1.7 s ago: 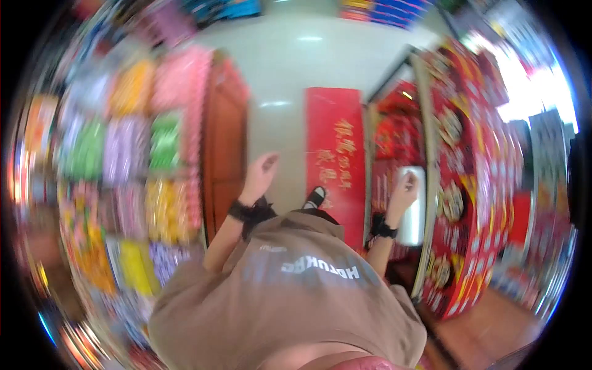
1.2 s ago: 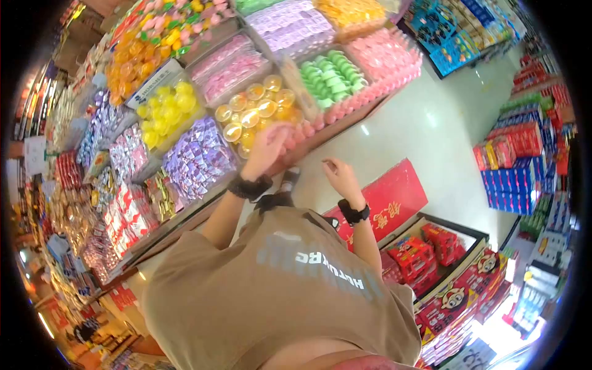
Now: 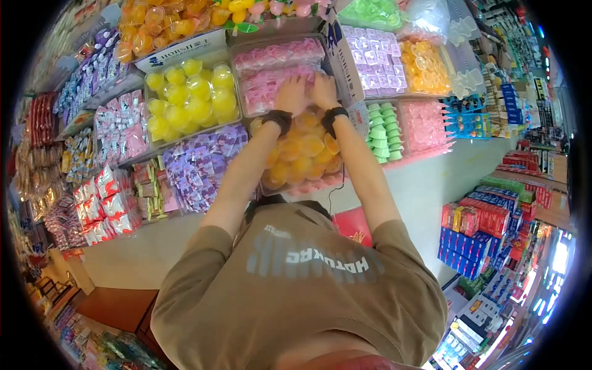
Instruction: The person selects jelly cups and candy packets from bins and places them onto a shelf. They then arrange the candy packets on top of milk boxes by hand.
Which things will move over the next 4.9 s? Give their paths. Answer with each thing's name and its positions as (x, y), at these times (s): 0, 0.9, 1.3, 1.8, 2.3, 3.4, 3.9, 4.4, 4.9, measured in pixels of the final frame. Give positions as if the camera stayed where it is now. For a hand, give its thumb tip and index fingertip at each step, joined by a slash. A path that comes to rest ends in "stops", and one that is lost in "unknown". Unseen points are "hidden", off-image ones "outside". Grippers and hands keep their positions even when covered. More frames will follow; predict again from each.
pink candy packet: hidden (350, 119) (408, 151) (393, 233) (393, 275) (362, 361) outside outside outside
left hand: (307, 92)/(307, 76) (308, 95)/(300, 88) (309, 88)/(301, 75) (342, 162)/(349, 147) (368, 278)/(382, 273) (362, 361)/(367, 361) outside outside (346, 317)/(350, 319)
right hand: (310, 84)/(312, 76) (351, 134)/(352, 119) (410, 158)/(409, 148) (387, 237)/(389, 230) (390, 280)/(396, 269) (357, 361)/(359, 358) outside outside outside

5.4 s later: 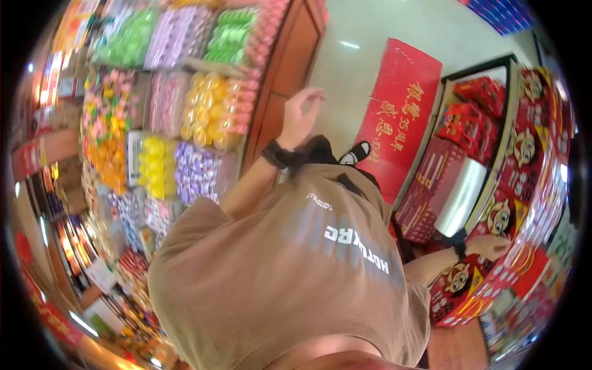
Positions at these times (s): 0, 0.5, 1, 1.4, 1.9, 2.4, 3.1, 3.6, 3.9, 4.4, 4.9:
left hand: (318, 99)/(322, 92) (197, 119)/(196, 112) (162, 114)/(158, 110) (164, 98)/(162, 97) (174, 91)/(166, 91) (177, 89)/(170, 88) (175, 91)/(165, 90) (168, 91)/(159, 89) (162, 110)/(157, 106) (173, 108)/(169, 107) (171, 115)/(166, 109)
right hand: (508, 239)/(504, 236) (352, 59)/(349, 58) (184, 88)/(186, 88) (164, 94)/(164, 91) (165, 89)/(165, 85) (176, 87)/(170, 81) (166, 86)/(163, 83) (162, 87)/(156, 80) (163, 94)/(160, 84) (167, 94)/(167, 87) (168, 91)/(169, 87)

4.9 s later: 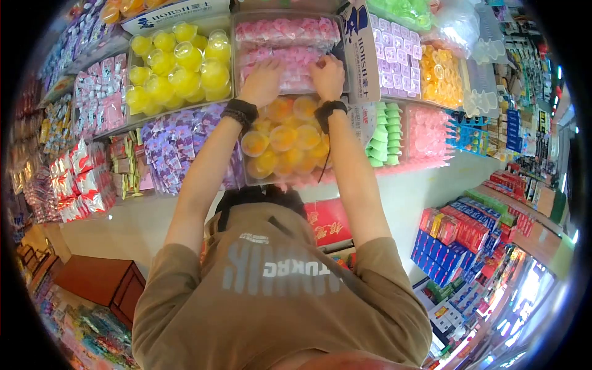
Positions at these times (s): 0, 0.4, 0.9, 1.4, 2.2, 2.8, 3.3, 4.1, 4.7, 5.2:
pink candy packet: hidden hidden hidden (313, 57) (328, 48) (324, 65) (325, 61) hidden hidden hidden
left hand: (276, 79)/(284, 64) (283, 75)/(284, 62) (284, 76)/(279, 65) (286, 77)/(278, 68) (286, 76)/(280, 66) (288, 76)/(280, 62) (286, 76)/(278, 62) (288, 72)/(270, 53) (264, 59)/(260, 49) (268, 49)/(262, 46)
right hand: (315, 64)/(319, 61) (310, 63)/(308, 56) (306, 63)/(310, 58) (303, 52)/(317, 53) (330, 50)/(334, 43) (322, 67)/(323, 62) (321, 64)/(323, 64) (309, 81)/(318, 67) (315, 71)/(325, 63) (315, 72)/(325, 66)

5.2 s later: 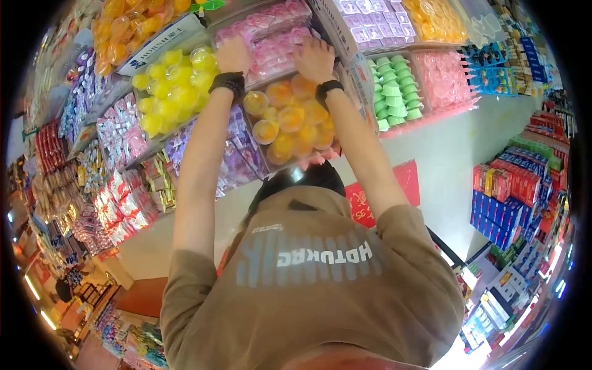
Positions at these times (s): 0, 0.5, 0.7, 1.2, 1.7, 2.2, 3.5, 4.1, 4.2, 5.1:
pink candy packet: hidden hidden hidden hidden hidden (373, 363) (374, 338) (398, 282) (396, 272) (287, 53)
left hand: (245, 45)/(239, 45) (264, 67)/(261, 69) (268, 73)/(262, 63) (287, 82)/(283, 62) (370, 210)/(386, 193) (370, 311)/(376, 311) (368, 325)/(374, 326) (384, 283)/(392, 279) (379, 270)/(389, 265) (289, 61)/(291, 48)
right hand: (297, 48)/(305, 40) (296, 48)/(304, 38) (296, 47)/(303, 37) (359, 156)/(359, 148) (380, 241)/(392, 232) (387, 319)/(393, 319) (369, 329)/(370, 331) (382, 269)/(397, 262) (381, 264)/(394, 252) (294, 63)/(294, 44)

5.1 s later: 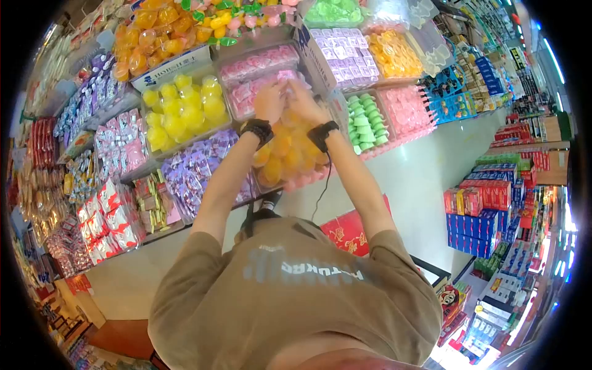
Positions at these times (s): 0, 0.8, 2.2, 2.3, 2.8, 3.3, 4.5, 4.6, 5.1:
pink candy packet: (383, 369) (383, 369) (383, 369) (383, 369) (382, 368) (373, 348) (349, 204) (335, 185) (280, 93)
left hand: (285, 93)/(287, 83) (284, 92)/(281, 81) (396, 306)/(404, 306) (399, 320)/(405, 320) (378, 361)/(384, 363) (376, 354)/(374, 352) (345, 226)/(355, 215) (337, 207)/(345, 193) (279, 96)/(275, 84)
right hand: (287, 96)/(287, 81) (284, 92)/(291, 77) (397, 331)/(401, 334) (396, 346)/(399, 350) (379, 367)/outside (369, 354)/(375, 356) (349, 213)/(344, 213) (338, 193)/(336, 190) (281, 97)/(283, 86)

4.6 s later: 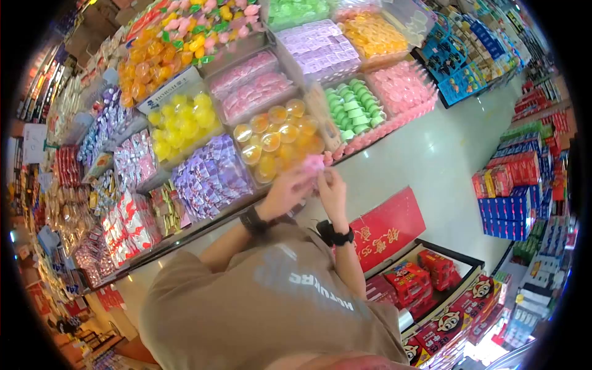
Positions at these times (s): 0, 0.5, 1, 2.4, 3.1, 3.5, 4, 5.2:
pink candy packet: (314, 166) (254, 91) hidden hidden hidden hidden hidden hidden
pink candy packet: outside outside outside outside outside (400, 340) (385, 270) (244, 95)
left hand: (313, 186)/(318, 169) (255, 95)/(251, 86) (258, 96)/(254, 85) (403, 320)/(408, 320) (400, 369)/(410, 368) (397, 334)/(399, 332) (382, 272)/(388, 264) (246, 99)/(238, 92)
right hand: (319, 174)/(318, 172) (257, 96)/(259, 86) (261, 94)/(259, 86) (417, 356)/(420, 357) outside (392, 342)/(400, 341) (380, 274)/(388, 265) (249, 98)/(244, 92)

